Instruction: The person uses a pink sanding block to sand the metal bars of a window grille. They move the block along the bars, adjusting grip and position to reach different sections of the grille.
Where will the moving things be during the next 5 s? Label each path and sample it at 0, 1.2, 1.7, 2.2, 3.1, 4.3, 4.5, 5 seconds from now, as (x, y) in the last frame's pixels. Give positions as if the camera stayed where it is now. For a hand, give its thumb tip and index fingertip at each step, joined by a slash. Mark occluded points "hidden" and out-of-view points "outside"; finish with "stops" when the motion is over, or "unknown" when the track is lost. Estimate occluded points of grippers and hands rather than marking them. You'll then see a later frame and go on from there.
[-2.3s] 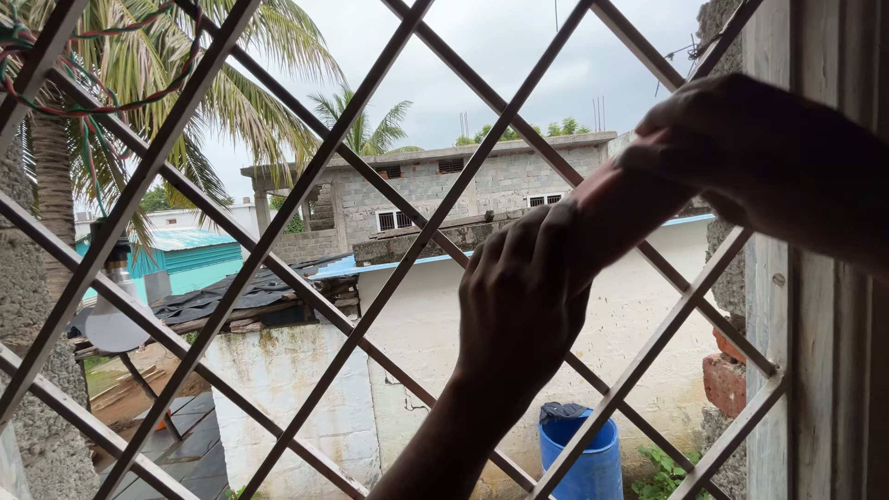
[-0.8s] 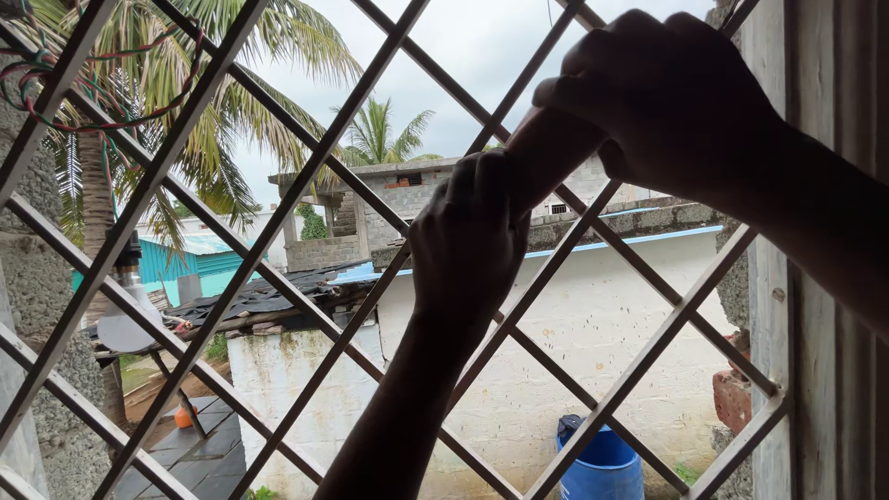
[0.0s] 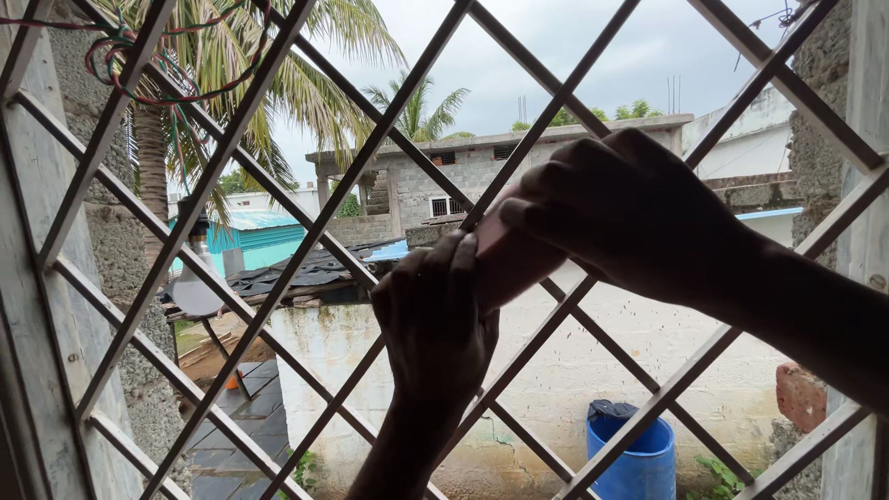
pink sanding block: (514, 250) (553, 289) (466, 389) (464, 369) (481, 408) outside (410, 491) outside
left hand: (497, 284)/(470, 247) (534, 330)/(504, 294) (460, 407)/(432, 369) (450, 406)/(428, 375) (471, 448)/(444, 403) outside outside/(370, 488) outside
right hand: (552, 234)/(512, 210) (580, 282)/(534, 259) (502, 381)/(467, 348) (497, 386)/(457, 363) (540, 393)/(474, 373) outside (444, 498)/(399, 477) outside

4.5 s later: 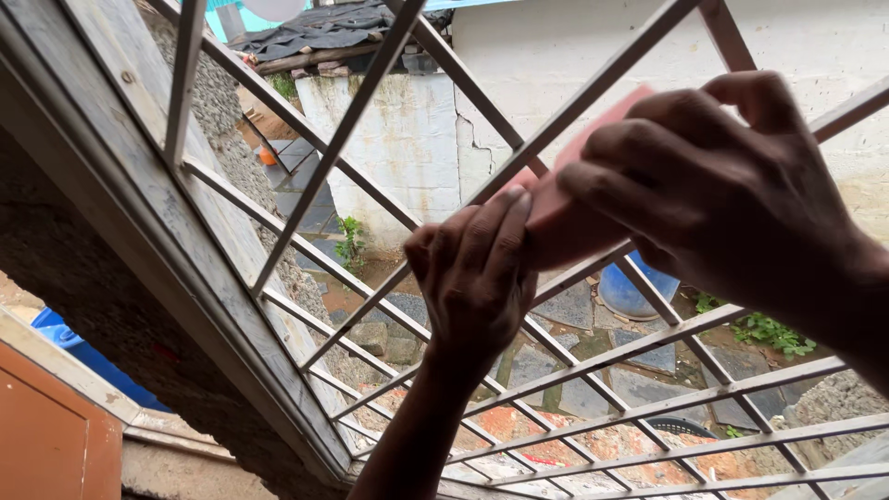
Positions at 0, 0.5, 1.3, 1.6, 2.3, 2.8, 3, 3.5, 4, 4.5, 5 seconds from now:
pink sanding block: (572, 201) (614, 241) (511, 276) (514, 276) (482, 353) (432, 309) (441, 327) (468, 453) outside (405, 453) (391, 443)
left hand: (538, 234)/(522, 198) (578, 289)/(565, 256) (493, 305)/(481, 278) (497, 312)/(476, 282) (463, 389)/(444, 366) (417, 348)/(400, 323) (426, 358)/(413, 330) outside/(448, 465) outside (374, 461)/(382, 448) (367, 457)/(380, 447)
right hand: (607, 212)/(573, 179) (674, 291)/(628, 241) (554, 313)/(511, 274) (560, 313)/(516, 272) (517, 391)/(483, 354) (454, 330)/(421, 310) (475, 345)/(439, 327) (505, 465)/(470, 446) outside (416, 472)/(441, 423) (385, 459)/(415, 405)

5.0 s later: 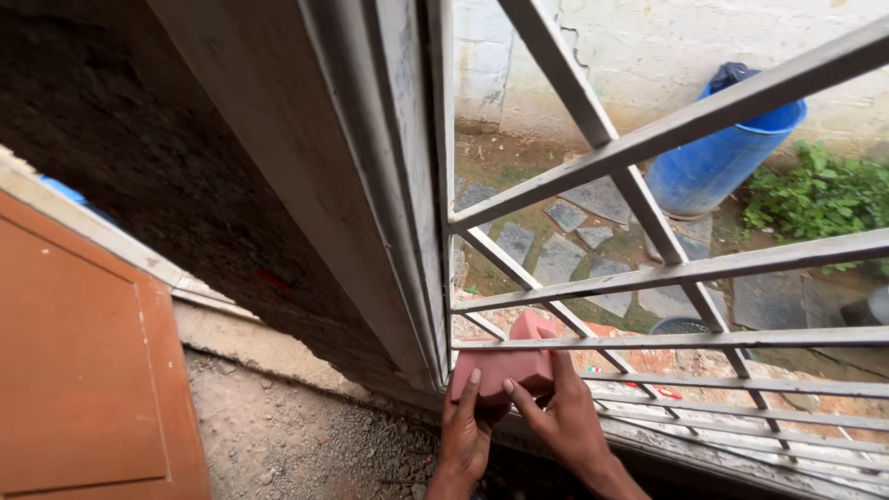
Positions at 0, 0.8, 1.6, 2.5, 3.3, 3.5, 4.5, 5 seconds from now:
pink sanding block: (506, 364) (521, 359) (598, 403) (581, 369) (595, 365) (657, 365) (664, 342) (652, 324)
left hand: (473, 373)/(478, 360) (496, 366)/(498, 353) (562, 403)/(546, 371) (560, 368)/(554, 347) (559, 371)/(548, 338) (615, 393)/(595, 330) (642, 356)/(626, 336) (627, 344)/(612, 319)
right hand: (511, 384)/(545, 329) (531, 380)/(557, 344) (612, 439)/(665, 385) (589, 382)/(635, 336) (608, 381)/(660, 336) (675, 385)/(746, 342) (679, 359)/(738, 313) (665, 340)/(723, 290)

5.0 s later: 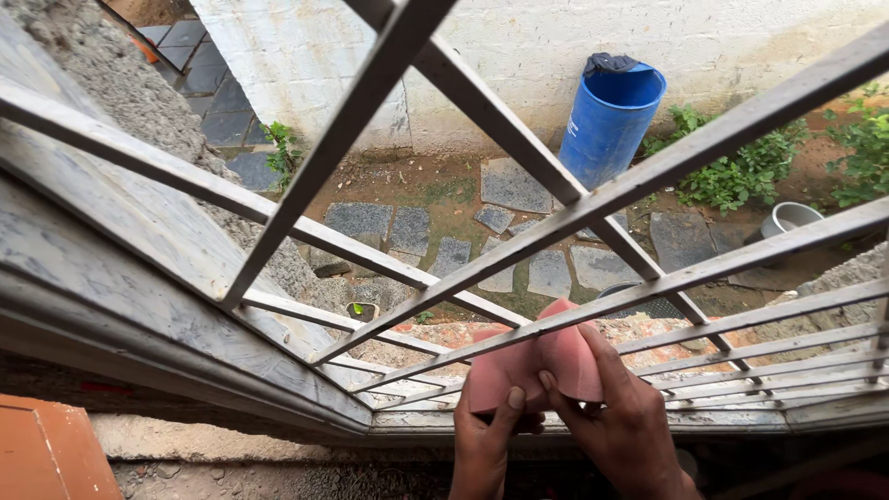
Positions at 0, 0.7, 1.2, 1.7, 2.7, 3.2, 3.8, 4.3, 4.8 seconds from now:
pink sanding block: (536, 364) (675, 379) (643, 333) (644, 335) outside outside outside outside outside
left hand: (518, 391)/(509, 359) (609, 430)/(570, 359) (585, 387)/(573, 343) (595, 389)/(589, 356) (810, 413)/(804, 357) outside outside outside outside
right hand: (546, 381)/(581, 319) (704, 408)/(770, 347) (661, 352)/(737, 280) (669, 343)/(722, 273) outside outside outside outside outside

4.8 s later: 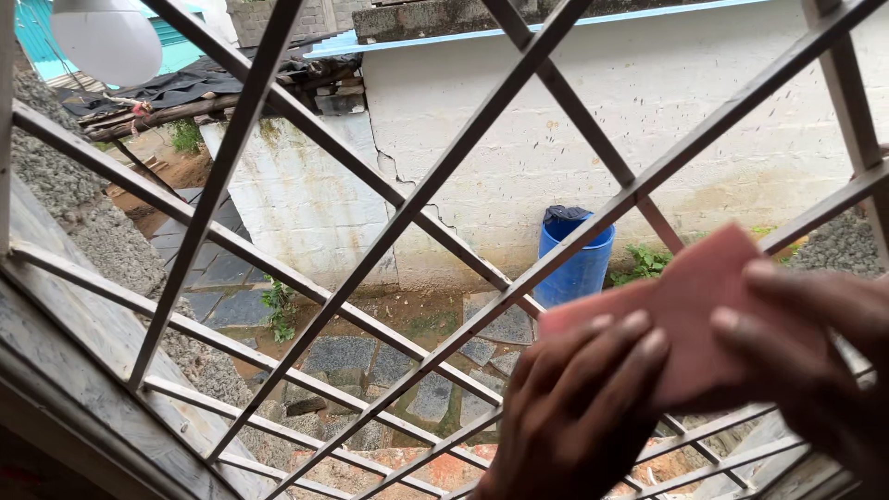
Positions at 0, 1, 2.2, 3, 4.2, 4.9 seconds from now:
pink sanding block: (681, 326) (666, 244) (828, 113) (845, 117) outside outside
left hand: (653, 394)/(648, 344) (654, 305)/(651, 251) (800, 200)/(840, 125) (826, 203)/(863, 122) outside outside
right hand: (735, 376)/(712, 316) (707, 279)/(721, 214) (847, 129)/outside outside outside outside

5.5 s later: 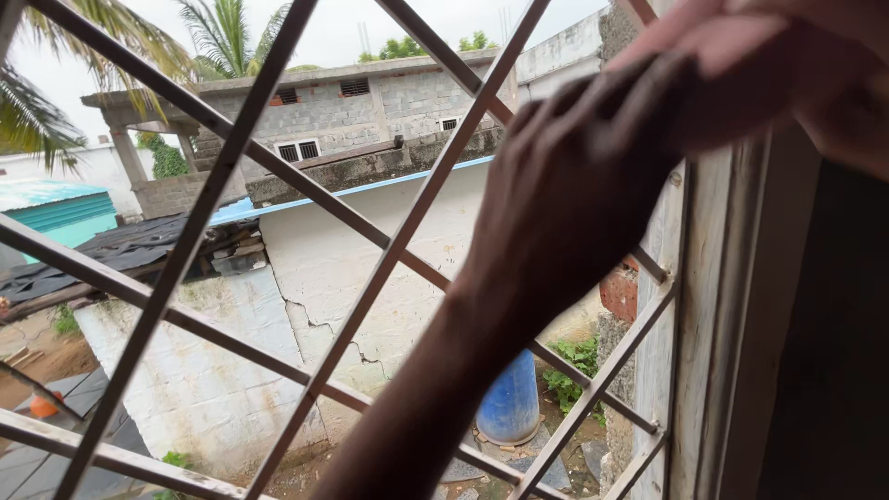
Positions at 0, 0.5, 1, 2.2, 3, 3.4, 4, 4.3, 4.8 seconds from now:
pink sanding block: (736, 69) (611, 307) (602, 304) (532, 442) (505, 438) (505, 452) outside outside outside
left hand: (661, 143)/(673, 73) (605, 402)/(603, 334) (594, 366)/(582, 312) outside/(495, 466) outside/(478, 467) outside/(480, 476) outside outside outside
right hand: (706, 72)/(669, 42) (666, 321)/(650, 263) (655, 302)/(614, 252) (592, 462)/(554, 401) (547, 448)/(522, 398) (568, 468)/(528, 411) outside outside outside/(471, 499)

